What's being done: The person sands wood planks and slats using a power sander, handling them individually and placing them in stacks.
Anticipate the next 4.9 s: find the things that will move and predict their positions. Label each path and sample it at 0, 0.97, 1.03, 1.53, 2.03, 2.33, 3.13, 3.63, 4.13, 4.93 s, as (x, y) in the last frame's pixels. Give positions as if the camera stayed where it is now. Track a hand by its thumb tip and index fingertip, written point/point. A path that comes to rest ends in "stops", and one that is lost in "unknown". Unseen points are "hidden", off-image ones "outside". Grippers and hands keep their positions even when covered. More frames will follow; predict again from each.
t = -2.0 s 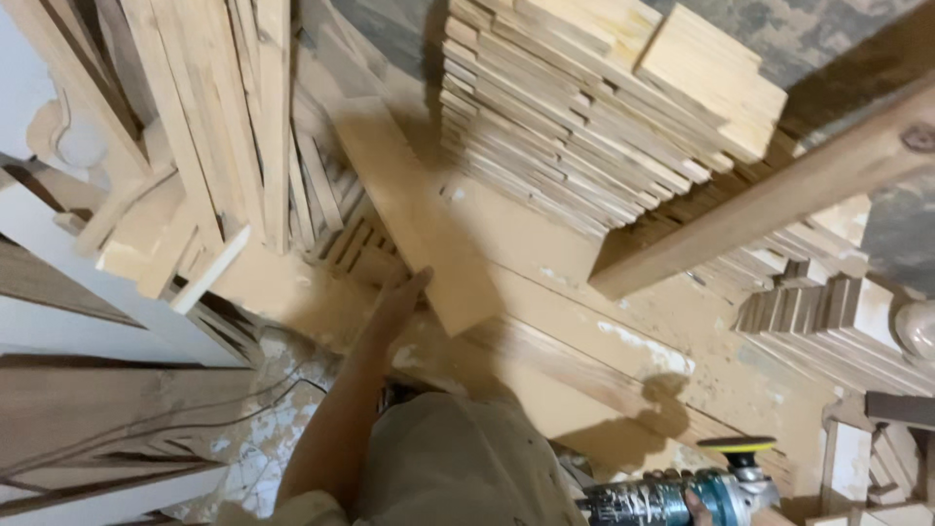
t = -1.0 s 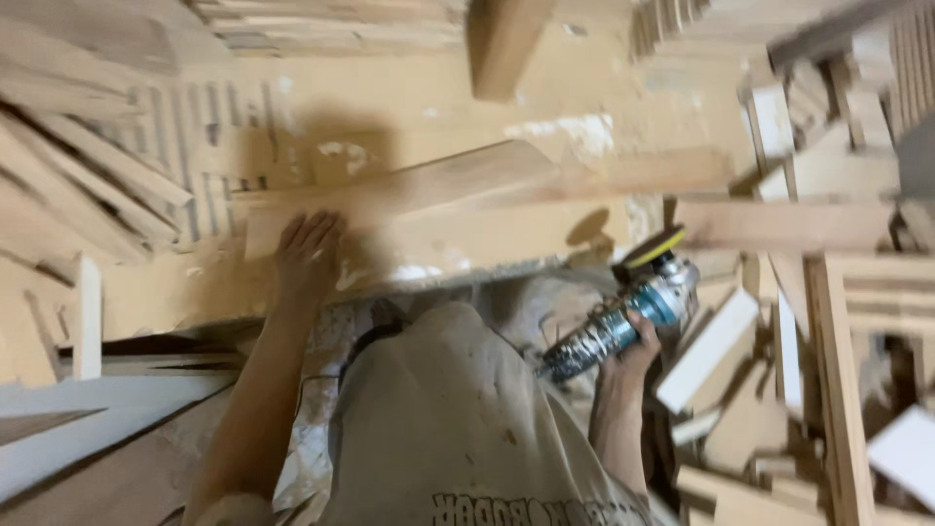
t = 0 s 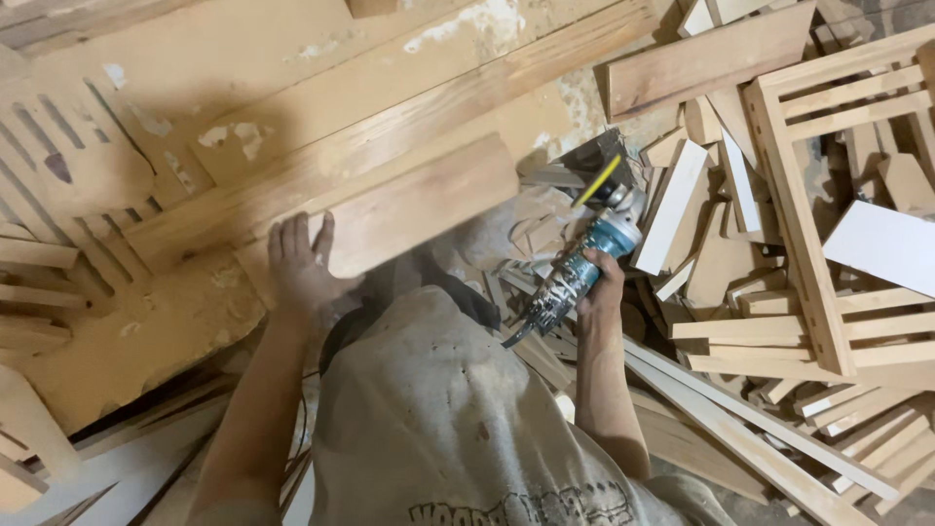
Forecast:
teal power sander with yellow disc: (584, 256) (497, 221) (473, 228) (505, 195) (501, 176) (434, 198) (437, 215) (529, 196) (536, 200) (584, 291)
wide pale wood plank: (383, 216) (374, 208) (373, 211) (370, 207) (367, 210) (363, 205) (365, 202) (368, 200) (370, 196) (422, 179)
left hand: (362, 280)/(330, 216) (341, 246)/(296, 202) (322, 231)/(278, 200) (291, 222)/(271, 200) (295, 225)/(273, 203) (294, 222)/(275, 203) (300, 221)/(274, 200) (301, 220)/(277, 200) (294, 215)/(276, 196) (416, 180)/(384, 164)
right hand: (586, 251)/(579, 242) (479, 256)/(499, 227) (470, 258)/(488, 226) (496, 231)/(518, 204) (495, 204)/(507, 202) (455, 230)/(451, 194) (442, 245)/(457, 213) (498, 227)/(531, 201) (523, 230)/(542, 196) (564, 283)/(570, 282)

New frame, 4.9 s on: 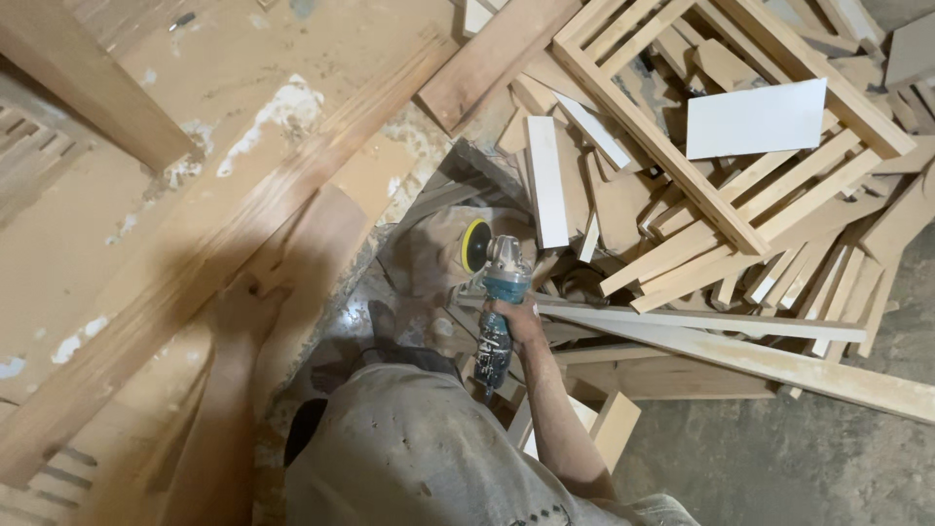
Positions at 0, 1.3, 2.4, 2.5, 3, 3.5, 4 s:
teal power sander with yellow disc: (500, 300) (334, 307) (390, 275) (403, 265) (337, 332) (321, 321) (386, 234)
wide pale wood plank: (299, 278) (244, 339) stops
left hand: (291, 283)/(257, 282) (195, 371)/(139, 378) (196, 370)/(142, 374) (197, 371)/(143, 374) (182, 374)/(138, 376) (187, 375)/(141, 374) (187, 377)/(145, 371)
right hand: (476, 302)/(486, 295) (353, 340)/(363, 303) (395, 300)/(411, 267) (401, 300)/(420, 262) (367, 348)/(346, 312) (346, 326)/(356, 290) (385, 273)/(408, 246)

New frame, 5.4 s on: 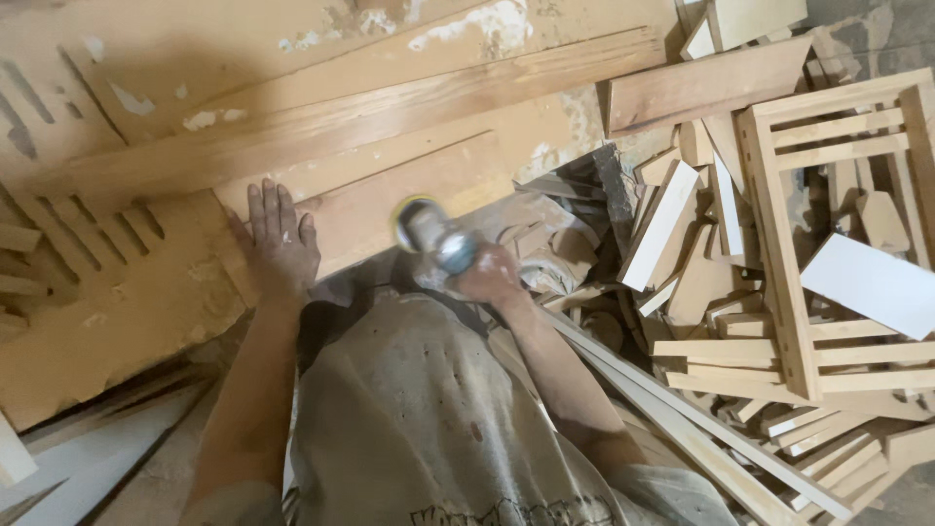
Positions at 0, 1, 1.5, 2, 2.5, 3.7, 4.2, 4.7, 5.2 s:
teal power sander with yellow disc: (443, 243) (524, 162) (448, 209) (524, 208) (536, 210) (563, 272) (519, 237) (511, 199) (450, 197)
wide pale wood plank: (365, 216) (368, 208) (364, 204) (370, 201) (368, 201) (306, 121) (356, 215) stops
left hand: (311, 217)/(283, 189) (308, 215)/(287, 189) (304, 210)/(285, 183) (308, 209)/(286, 182) (307, 209)/(284, 183) (345, 164)/(324, 162) (337, 238)/(339, 260) (300, 217)/(252, 195) (299, 214)/(255, 191)
right hand: (441, 282)/(460, 245) (505, 199)/(530, 182) (457, 240)/(466, 223) (495, 235)/(530, 204) (509, 237)/(545, 212) (549, 269)/(556, 262) (486, 265)/(511, 245) (492, 215)/(516, 205) (453, 232)/(467, 196)

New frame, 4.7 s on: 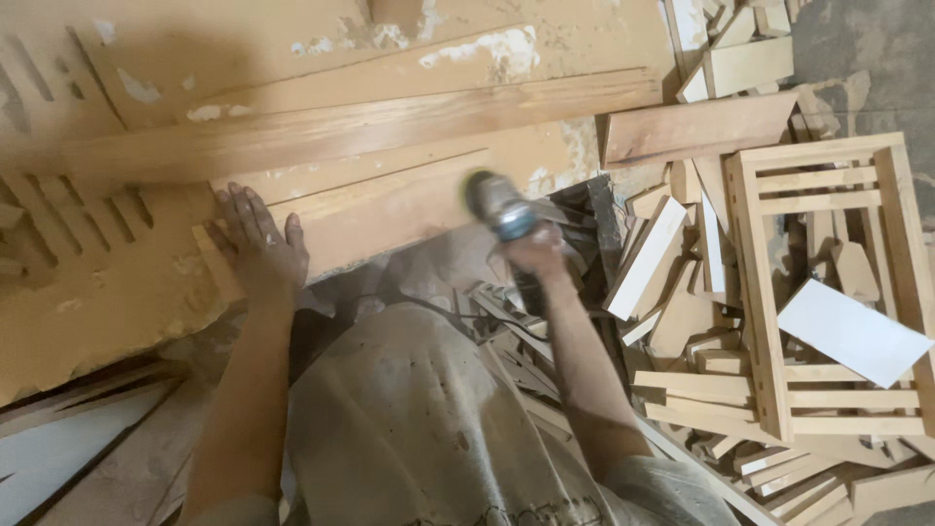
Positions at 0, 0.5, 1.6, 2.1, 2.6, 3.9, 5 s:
teal power sander with yellow disc: (507, 215) (447, 209) (425, 256) (449, 233) (515, 190) (414, 251) (583, 289)
wide pale wood plank: (351, 222) (353, 218) (352, 214) (351, 211) (350, 215) (352, 207) (367, 199)
left hand: (295, 215)/(248, 190) (294, 213)/(252, 186) (290, 210)/(250, 179) (295, 209)/(254, 181) (296, 210)/(258, 184) (295, 205)/(255, 180) (354, 235)/(350, 203)
right hand: (488, 229)/(511, 221) (448, 243)/(464, 209) (432, 283)/(450, 258) (446, 256)/(463, 232) (488, 225)/(520, 207) (433, 271)/(449, 239) (585, 281)/(591, 270)

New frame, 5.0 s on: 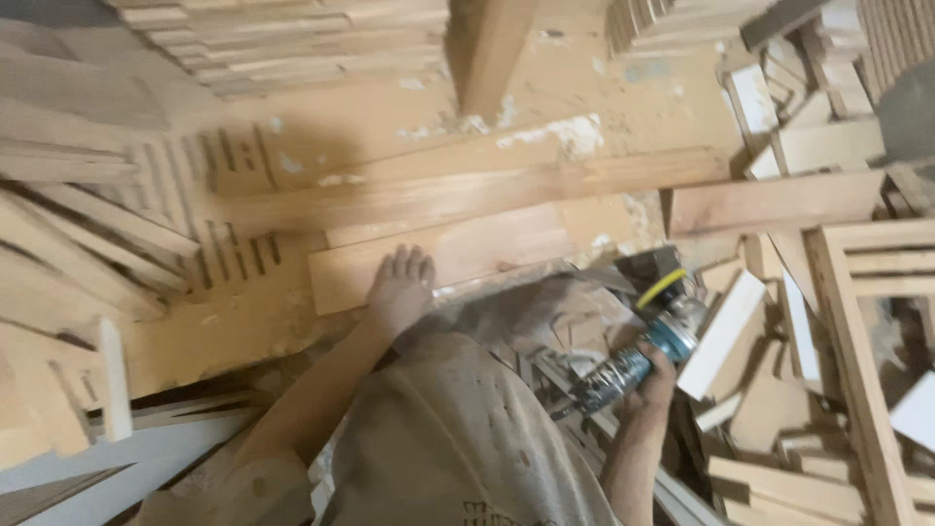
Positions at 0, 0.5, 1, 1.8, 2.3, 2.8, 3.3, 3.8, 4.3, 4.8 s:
teal power sander with yellow disc: (640, 355) (634, 368) (638, 352) (675, 355) (719, 433) (737, 438) (677, 376) (631, 377) (613, 378) (606, 376)
wide pale wood plank: (441, 257) (456, 44) outside (292, 103) stops
reddish wood plank with knot: (774, 202) (774, 202) (774, 202) (774, 202) (773, 206) (752, 201) (584, 163) (472, 257) (464, 258) (473, 247)
left hand: (428, 286)/(427, 260) (343, 148)/(347, 161) (285, 104)/(269, 91) (392, 171)/(374, 156) (689, 225)/(684, 193) (674, 210)/(665, 210) (472, 215)/(477, 201) (414, 299)/(412, 278) (393, 310)/(381, 277) (445, 282)/(449, 242)
right hand: (641, 346)/(649, 338) (641, 356)/(641, 342) (644, 340)/(626, 340) (667, 350)/(680, 346) (696, 420)/(713, 419) (723, 436)/(737, 428) (661, 373)/(674, 369) (617, 374)/(630, 371) (602, 377)/(609, 373) (592, 373)/(602, 361)

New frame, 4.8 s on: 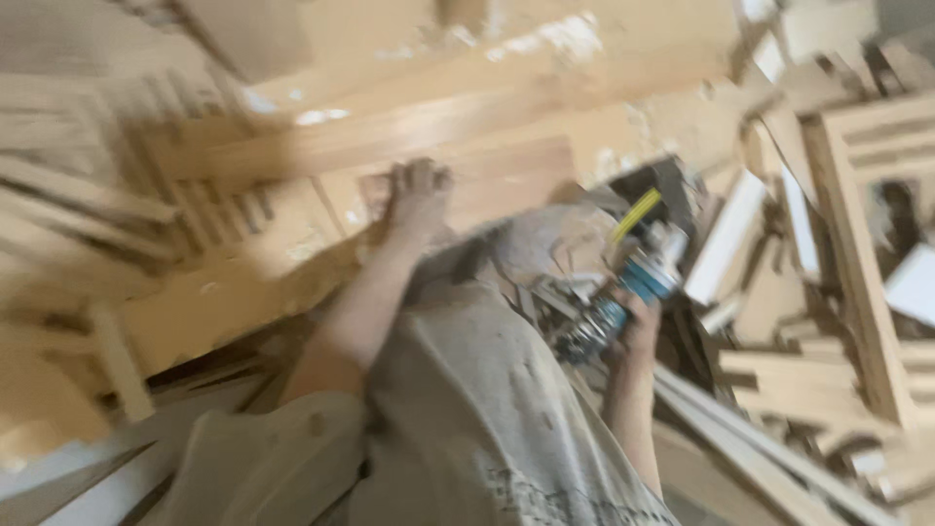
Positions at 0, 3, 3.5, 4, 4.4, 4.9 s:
teal power sander with yellow disc: (628, 292) hidden (600, 221) (649, 278) (680, 311) (652, 292)
reddish wood plank with knot: (475, 178) outside outside outside hidden hidden
left hand: (449, 219)/(448, 175) (72, 57)/(25, 60) (339, 63)/(305, 37) outside outside (444, 164)/(433, 123)

